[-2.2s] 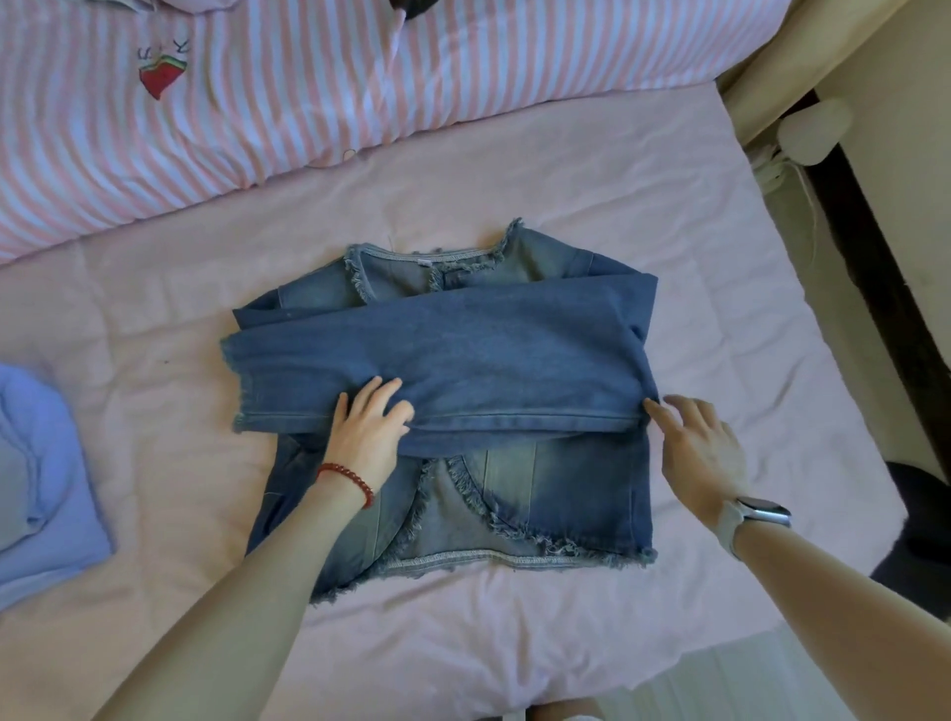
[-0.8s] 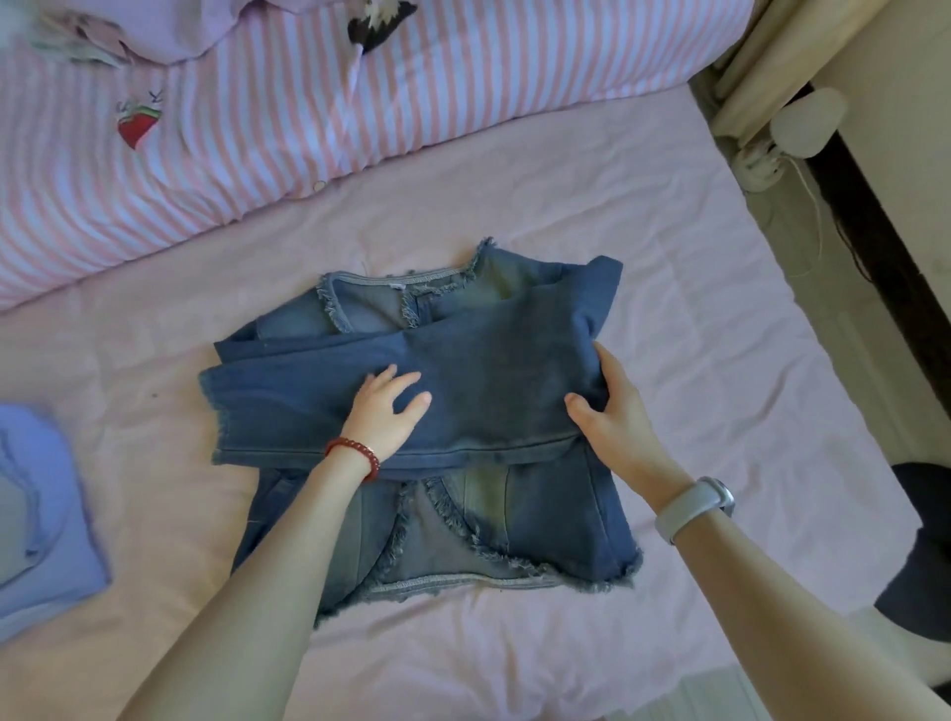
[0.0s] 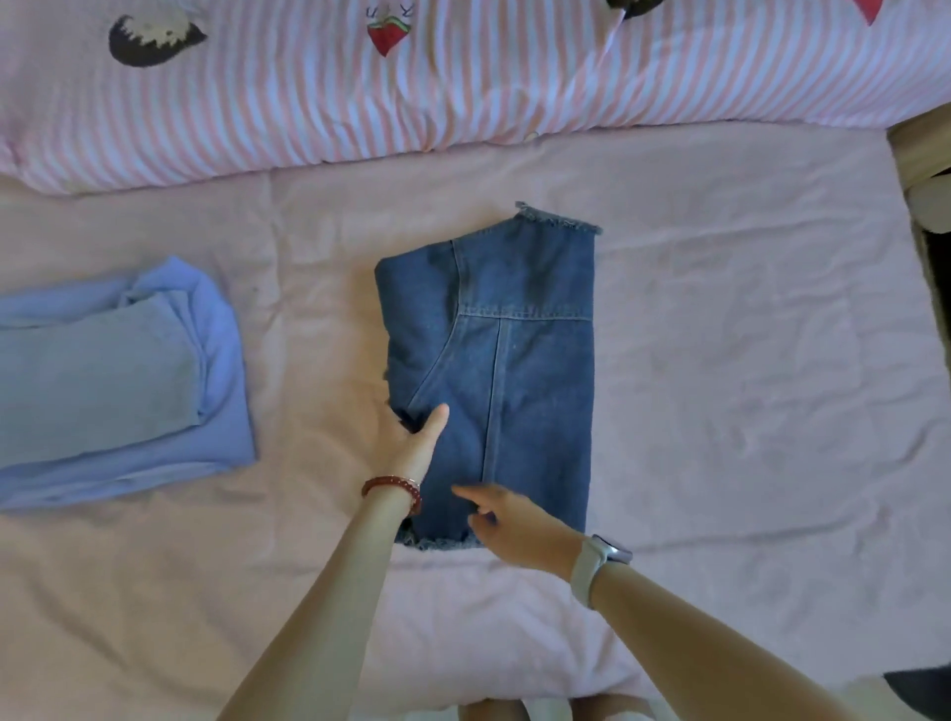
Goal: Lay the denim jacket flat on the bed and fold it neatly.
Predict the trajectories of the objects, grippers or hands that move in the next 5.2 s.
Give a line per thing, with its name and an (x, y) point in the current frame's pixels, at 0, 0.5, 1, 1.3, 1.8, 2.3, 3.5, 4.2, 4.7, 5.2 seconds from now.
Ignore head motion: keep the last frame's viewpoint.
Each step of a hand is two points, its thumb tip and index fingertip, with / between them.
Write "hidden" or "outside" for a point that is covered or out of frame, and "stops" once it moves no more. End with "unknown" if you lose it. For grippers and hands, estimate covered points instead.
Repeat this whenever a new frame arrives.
blue denim jacket: (490, 379) (476, 382) (480, 385) (476, 385) (473, 387) (454, 439) (471, 493) (492, 514) (171, 515) (116, 384)
left hand: (439, 403)/(423, 398) (392, 417)/(372, 413) (413, 475)/(402, 488) (387, 467)/(369, 467) (519, 433)/(505, 379) (272, 397)/(292, 395) (461, 466)/(451, 419) (410, 493)/(373, 463) outside outside
right hand: (470, 508)/(449, 481) (544, 410)/(542, 378) (534, 451)/(556, 433) (574, 474)/(588, 445) (534, 252)/(542, 255) (528, 458)/(492, 467) (510, 464)/(503, 421) (559, 492)/(576, 448) (225, 478)/(236, 398) (160, 383)/(147, 318)

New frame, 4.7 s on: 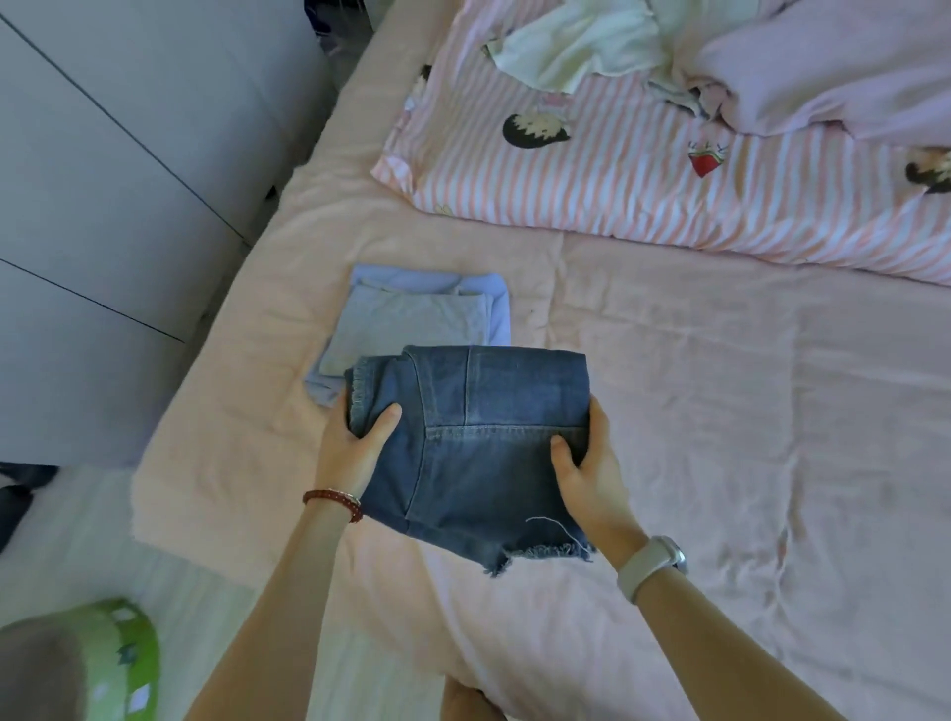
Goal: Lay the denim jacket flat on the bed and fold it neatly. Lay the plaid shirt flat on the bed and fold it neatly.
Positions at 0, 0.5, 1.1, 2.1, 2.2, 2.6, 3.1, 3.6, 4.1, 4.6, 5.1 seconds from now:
blue denim jacket: (475, 449) (415, 344) (413, 347) (422, 342) stops
left hand: (398, 403)/(375, 377) (353, 314)/(333, 283) (387, 335)/(382, 300) outside outside outside outside outside outside outside outside
right hand: (555, 434)/(578, 382) (463, 355)/(476, 309) (433, 352)/(440, 315) outside outside outside outside outside outside outside outside

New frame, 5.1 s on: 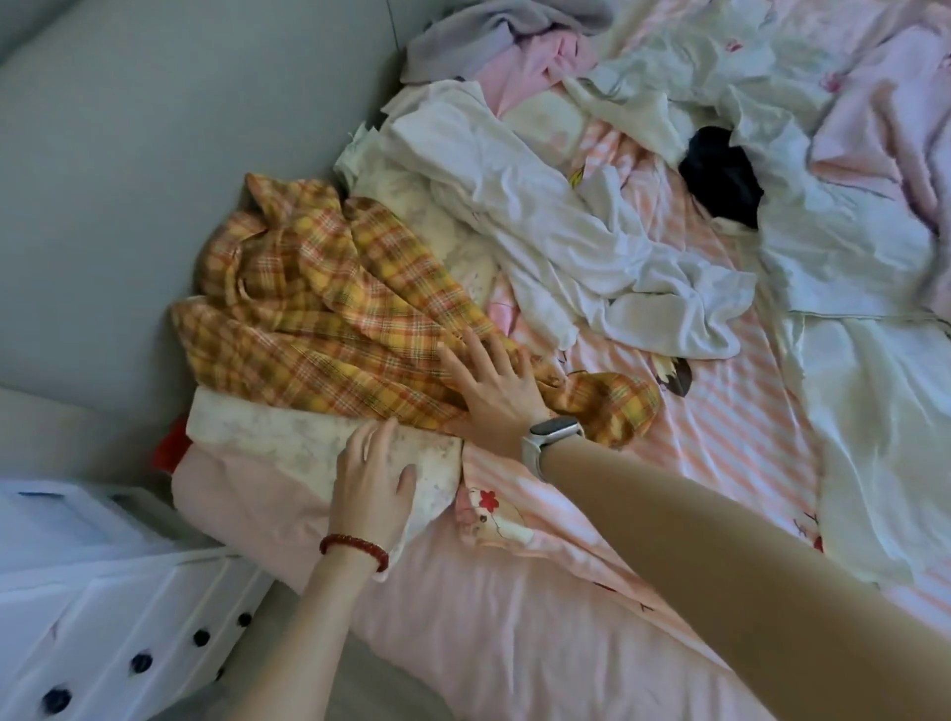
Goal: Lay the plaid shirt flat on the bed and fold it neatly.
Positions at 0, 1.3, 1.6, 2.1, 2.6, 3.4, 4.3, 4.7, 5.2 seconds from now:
yellow plaid shirt: (364, 312) (941, 666) outside (797, 607) outside hidden hidden hidden outside
left hand: (409, 463)/(394, 416) outside outside (748, 571)/(734, 536) outside unknown
right hand: (443, 418)/(441, 338) outside outside (858, 707)/(886, 654) outside unknown

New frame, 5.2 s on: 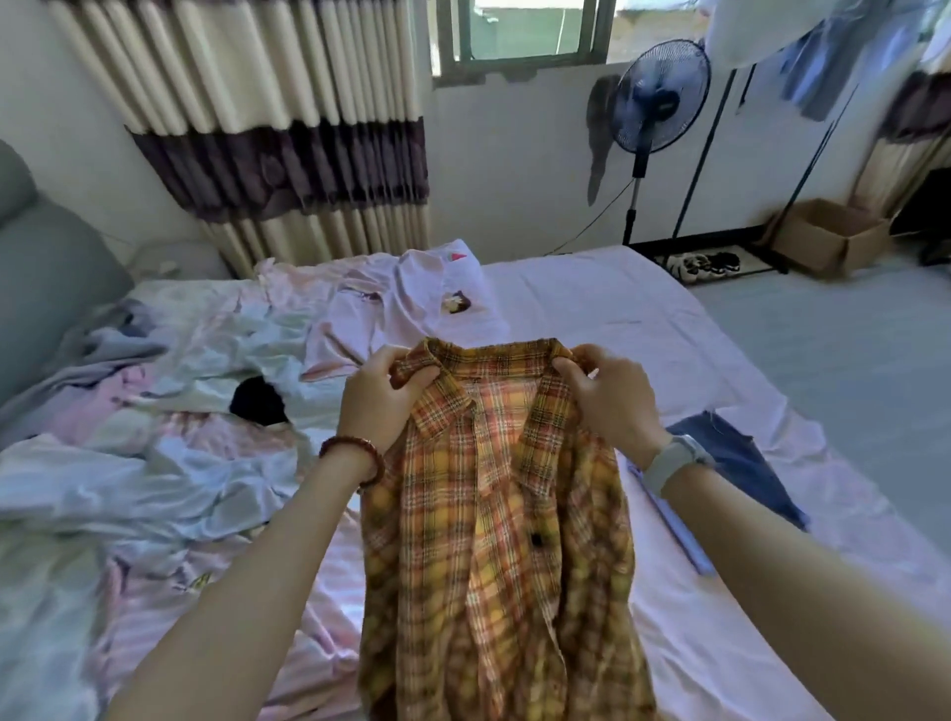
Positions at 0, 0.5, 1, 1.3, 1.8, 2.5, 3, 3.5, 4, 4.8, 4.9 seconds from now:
yellow plaid shirt: (498, 557) (478, 533) (477, 558) (473, 554) (472, 555) (481, 536) (482, 518) (481, 543) (476, 545) (491, 556) (502, 555)
left hand: (435, 363)/(417, 360) (439, 400)/(427, 388) (459, 527)/(449, 513) (445, 524)/(441, 520) (461, 500)/(461, 500) (470, 419)/(466, 421) (472, 452)/(462, 440) (450, 583)/(439, 566) (390, 561)/(391, 568) (470, 604)/(469, 598) (524, 613)/(521, 596)
right hand: (557, 352)/(563, 355) (511, 399)/(513, 388) (498, 508)/(511, 494) (490, 487)/(497, 477) (503, 548)/(491, 540) (535, 461)/(540, 463) (536, 464)/(535, 448) (503, 618)/(510, 596) (475, 663)/(459, 609) (608, 624)/(600, 631) (645, 619)/(643, 635)

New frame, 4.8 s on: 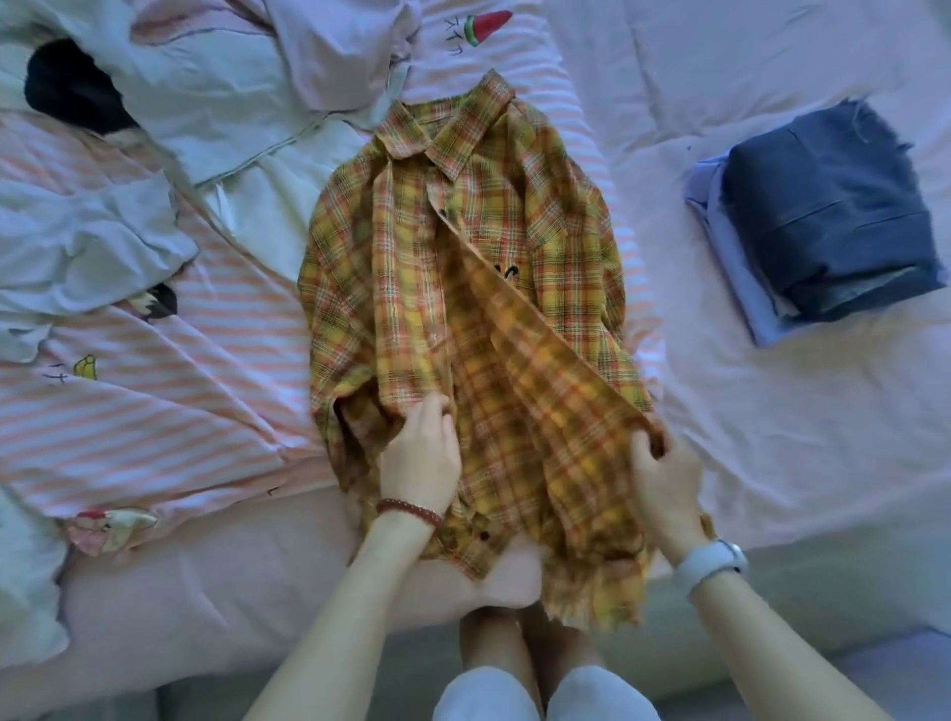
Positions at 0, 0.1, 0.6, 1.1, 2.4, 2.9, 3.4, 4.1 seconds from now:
yellow plaid shirt: (475, 342) (492, 340) (487, 350) (473, 357) (451, 347) (425, 345) (439, 322) (434, 304)
left hand: (443, 408)/(443, 396) (520, 418)/(518, 392) (456, 509)/(390, 484) (403, 533)/(396, 535) (311, 336)/(310, 343) (287, 293)/(269, 277) (413, 143)/(423, 114) (401, 180)/(398, 174)
right hand: (637, 427)/(627, 441) (692, 423)/(686, 443) (560, 538)/(533, 480) (532, 602)/(510, 559) (435, 343)/(458, 300) (429, 300)/(419, 292) (440, 154)/(433, 147) (454, 145)/(440, 121)

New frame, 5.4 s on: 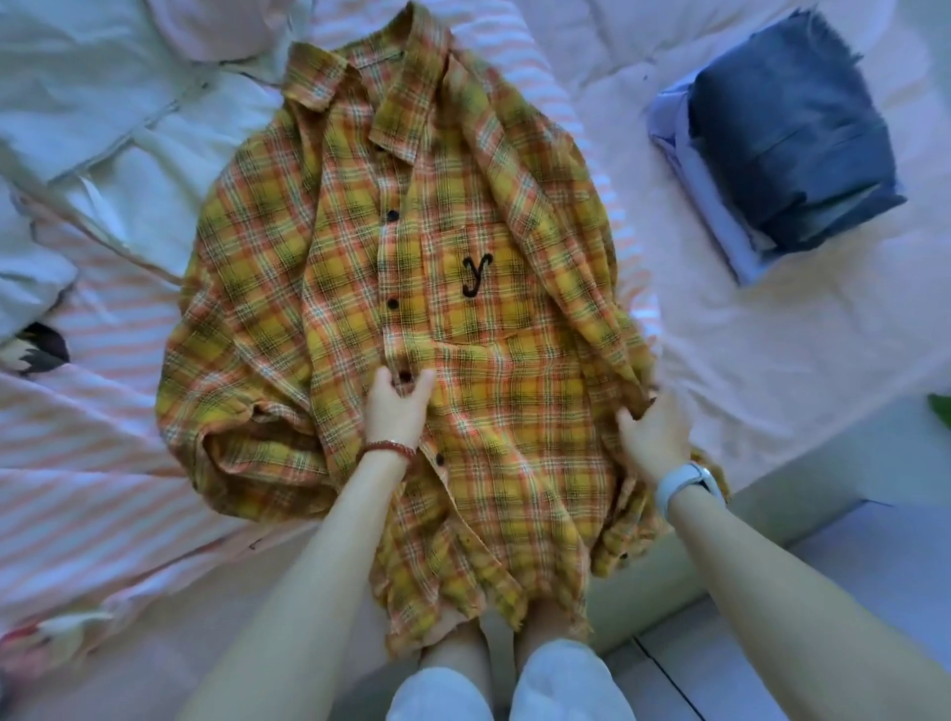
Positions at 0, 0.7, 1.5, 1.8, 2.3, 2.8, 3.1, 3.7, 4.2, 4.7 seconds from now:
yellow plaid shirt: (416, 327) (438, 323) (468, 344) (459, 344) (477, 350) (483, 352) (485, 348) (525, 326) (549, 301) (548, 308)
left hand: (429, 366)/(412, 368) (437, 440)/(421, 449) (487, 515)/(480, 511) (497, 536)/(496, 539) (495, 540)/(492, 549) (496, 539)/(484, 542) (520, 480)/(491, 463) (628, 195)/(614, 188) (667, 200)/(627, 212) (632, 187)/(622, 198)
right hand: (622, 408)/(641, 396) (755, 319)/(773, 280) (718, 355)/(700, 363) (662, 452)/(649, 444) (700, 461)/(701, 450) (732, 459)/(736, 453) (740, 415)/(728, 394) (788, 298)/(787, 302) (825, 299)/(796, 307) (852, 304)/(825, 272)

